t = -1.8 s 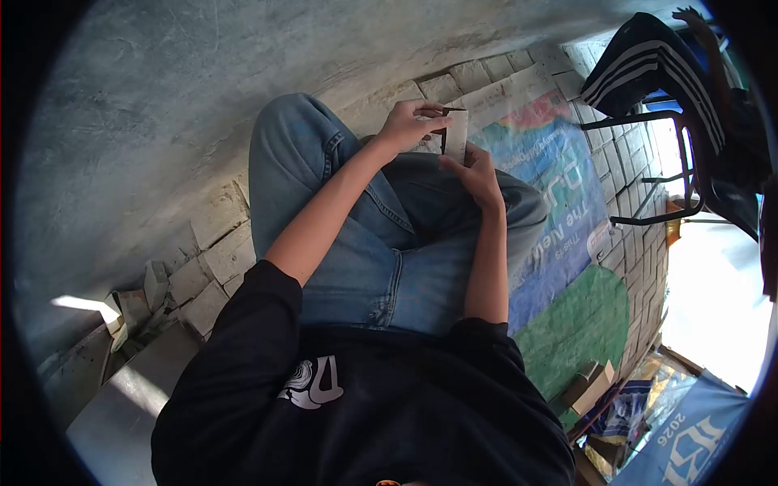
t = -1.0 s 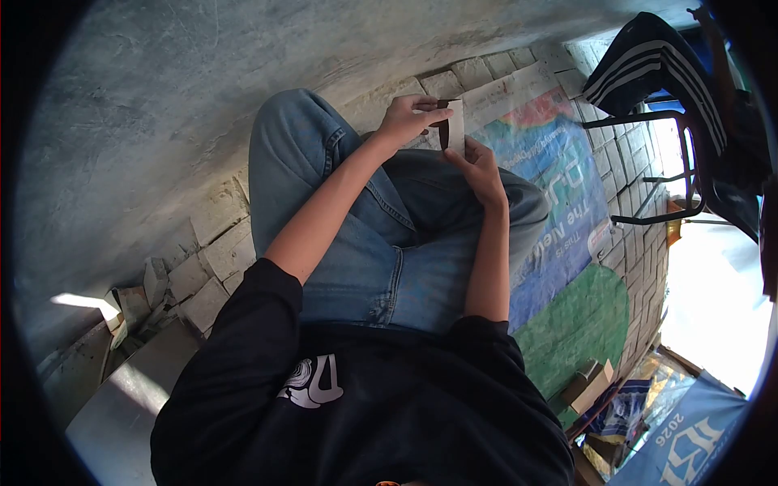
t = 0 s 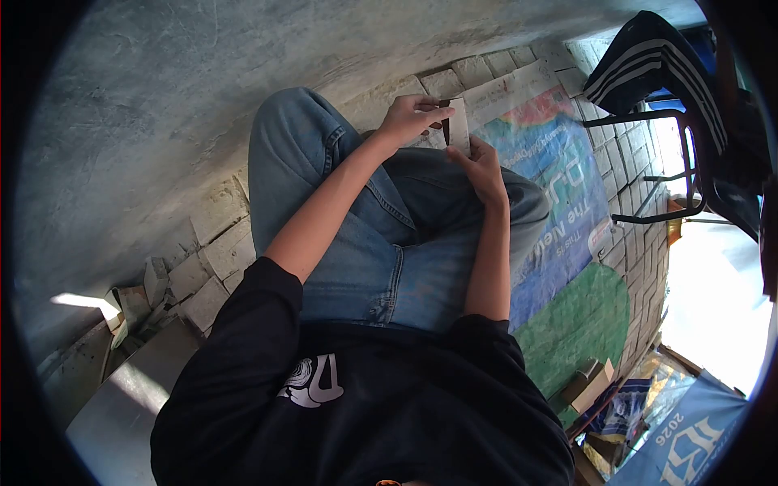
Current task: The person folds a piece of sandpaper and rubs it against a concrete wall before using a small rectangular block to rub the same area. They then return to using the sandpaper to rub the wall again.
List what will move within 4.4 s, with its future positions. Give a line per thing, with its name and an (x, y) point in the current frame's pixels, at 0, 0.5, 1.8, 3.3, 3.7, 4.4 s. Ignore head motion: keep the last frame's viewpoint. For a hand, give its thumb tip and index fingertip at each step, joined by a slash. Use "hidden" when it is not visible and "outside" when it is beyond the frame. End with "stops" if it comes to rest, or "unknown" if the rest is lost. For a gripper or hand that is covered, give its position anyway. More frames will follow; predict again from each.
folded brown sandpaper with pale backing: (456, 125) (456, 125) (448, 120) (487, 119) (489, 120) (457, 120)
left hand: (454, 113)/(442, 106) (453, 111)/(442, 105) (447, 110)/(438, 96) (444, 112)/(436, 98) (444, 114)/(441, 104) (453, 129)/(448, 115)
right hand: (448, 149)/(450, 140) (450, 147)/(450, 143) (441, 149)/(448, 135) (470, 133)/(474, 124) (475, 132)/(475, 127) (451, 142)/(454, 127)

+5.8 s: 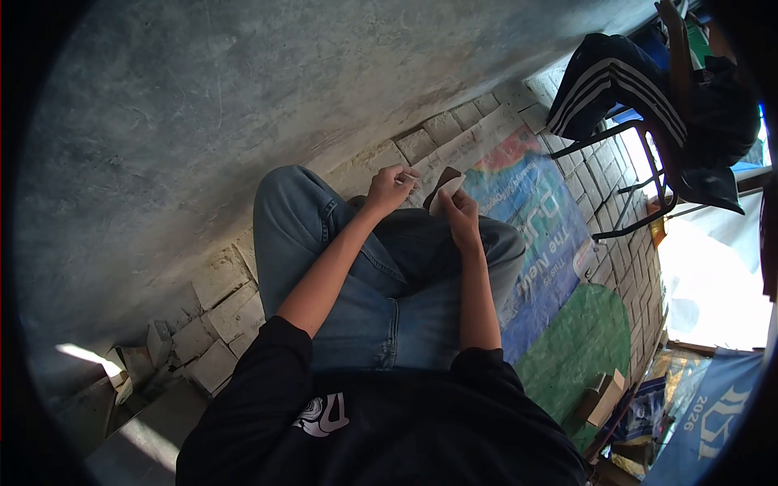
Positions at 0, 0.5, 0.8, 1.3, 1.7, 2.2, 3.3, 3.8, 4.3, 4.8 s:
folded brown sandpaper with pale backing: (445, 188) (451, 186) (457, 188) (450, 185) (433, 187) (56, 258) (164, 192) hidden hidden (114, 183)
left hand: (410, 179)/(417, 176) (410, 181)/(417, 178) (411, 182)/(417, 180) (430, 184)/(426, 173) (430, 186)/(439, 187) (70, 254)/(56, 239) (207, 182)/(161, 183) unknown
right hand: (444, 190)/(438, 191) (449, 188)/(443, 187) (454, 187)/(449, 187) (454, 192)/(445, 192) (444, 205)/(429, 198) (434, 203)/(429, 209) (458, 197)/(446, 194) (461, 196)/(449, 191) (455, 199)/(443, 196) (455, 199)/(442, 197)

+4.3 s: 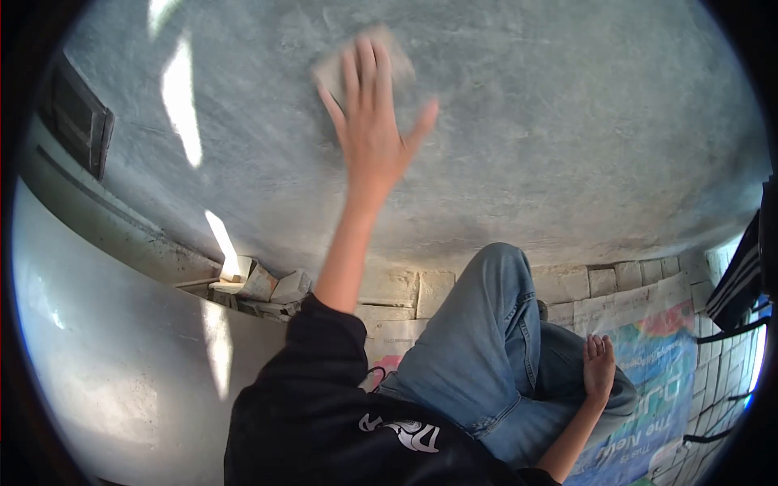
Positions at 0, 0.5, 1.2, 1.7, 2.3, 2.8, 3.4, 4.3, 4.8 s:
folded brown sandpaper with pale backing: (362, 70) (388, 168) (377, 151) (400, 161) (397, 136) (441, 154) (494, 180) (589, 312) (592, 312)
left hand: (439, 107)/(379, 50) (451, 202)/(413, 161) (440, 176)/(390, 139) (465, 194)/(412, 149) (458, 168)/(402, 124) unknown
right hand: (610, 340)/(603, 334) (610, 340)/(601, 334) (604, 340)/(599, 336) (600, 339)/(596, 338) (600, 339)/(596, 338) (600, 339)/(596, 338) (595, 336)/(591, 335) (586, 318)/(581, 310) (592, 317)/(592, 316)

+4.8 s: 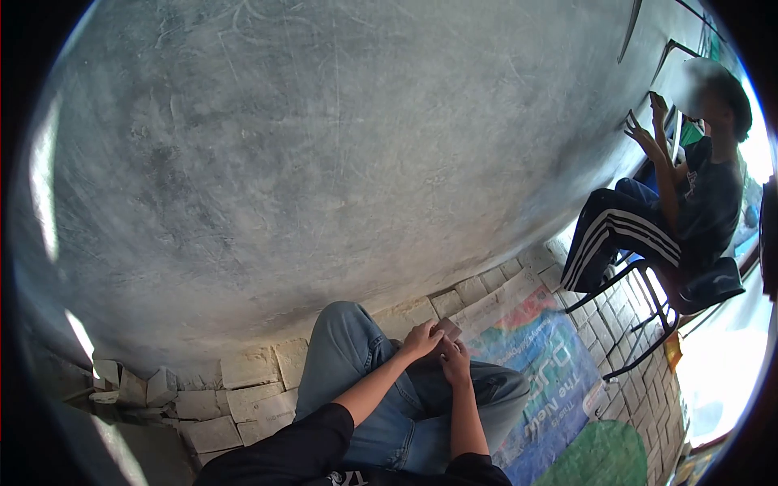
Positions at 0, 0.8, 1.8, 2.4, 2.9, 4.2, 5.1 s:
folded brown sandpaper with pale backing: (446, 332) (505, 265) (530, 83) (483, 190) (424, 207) (440, 202) (449, 195)
left hand: (442, 330)/(436, 324) (485, 255)/(496, 256) (444, 338)/(441, 316) (411, 350)/(403, 338) (386, 337)/(362, 329) (413, 361)/(390, 347) (408, 368)/(386, 353)
right hand: (447, 337)/(448, 335) (502, 267)/(518, 222) (523, 118)/(523, 58) (469, 203)/(486, 174) (416, 211)/(434, 189) (434, 210)/(453, 183) (435, 206)/(457, 181)

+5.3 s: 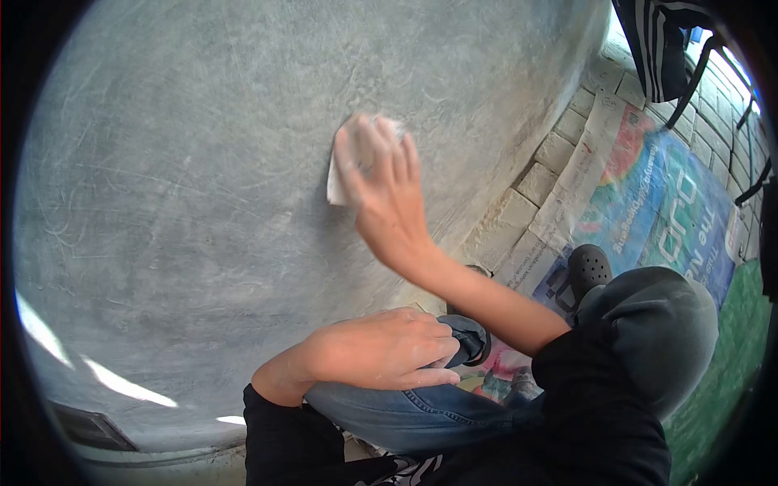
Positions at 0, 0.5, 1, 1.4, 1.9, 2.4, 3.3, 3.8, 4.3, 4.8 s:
folded brown sandpaper with pale backing: (362, 158) (374, 132) (388, 109) (388, 120) (387, 126) (395, 110) (381, 119) (380, 119) (381, 110) (382, 104)
left hand: (454, 380)/(427, 362) (463, 378)/(432, 361) (461, 369)/(429, 354) (461, 363)/(442, 347) (456, 358)/(461, 330) (455, 359)/(464, 328) (453, 343)/(456, 315) (452, 333)/(455, 307) (451, 336)/(456, 305) (447, 339)/(462, 308)
right hand: (358, 177)/(344, 136) (371, 146)/(361, 109) (381, 129)/(378, 87) (391, 136)/(373, 84) (391, 137)/(376, 88) (386, 137)/(382, 90) (375, 136)/(367, 93) (383, 138)/(357, 93) (387, 135)/(359, 86) (387, 129)/(358, 80)

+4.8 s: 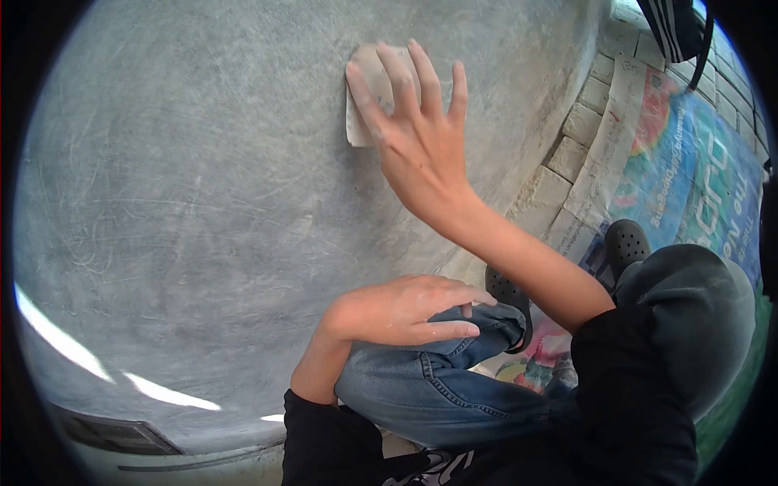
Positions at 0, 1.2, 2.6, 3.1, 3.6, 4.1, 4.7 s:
folded brown sandpaper with pale backing: (382, 95) (463, 78) (340, 232) (327, 225) (443, 129) (429, 153) (446, 138)
left hand: (474, 335)/(491, 300) (459, 269)/(468, 242) (482, 365)/(484, 335) (501, 358)/(504, 325) (494, 347)/(502, 313) (484, 331)/(487, 296) (482, 328)/(486, 295)
right hand: (393, 120)/(352, 75) (475, 119)/(450, 87) (369, 252)/(322, 238) (351, 262)/(304, 228) (421, 158)/(440, 108) (419, 184)/(428, 138) (423, 170)/(438, 130)

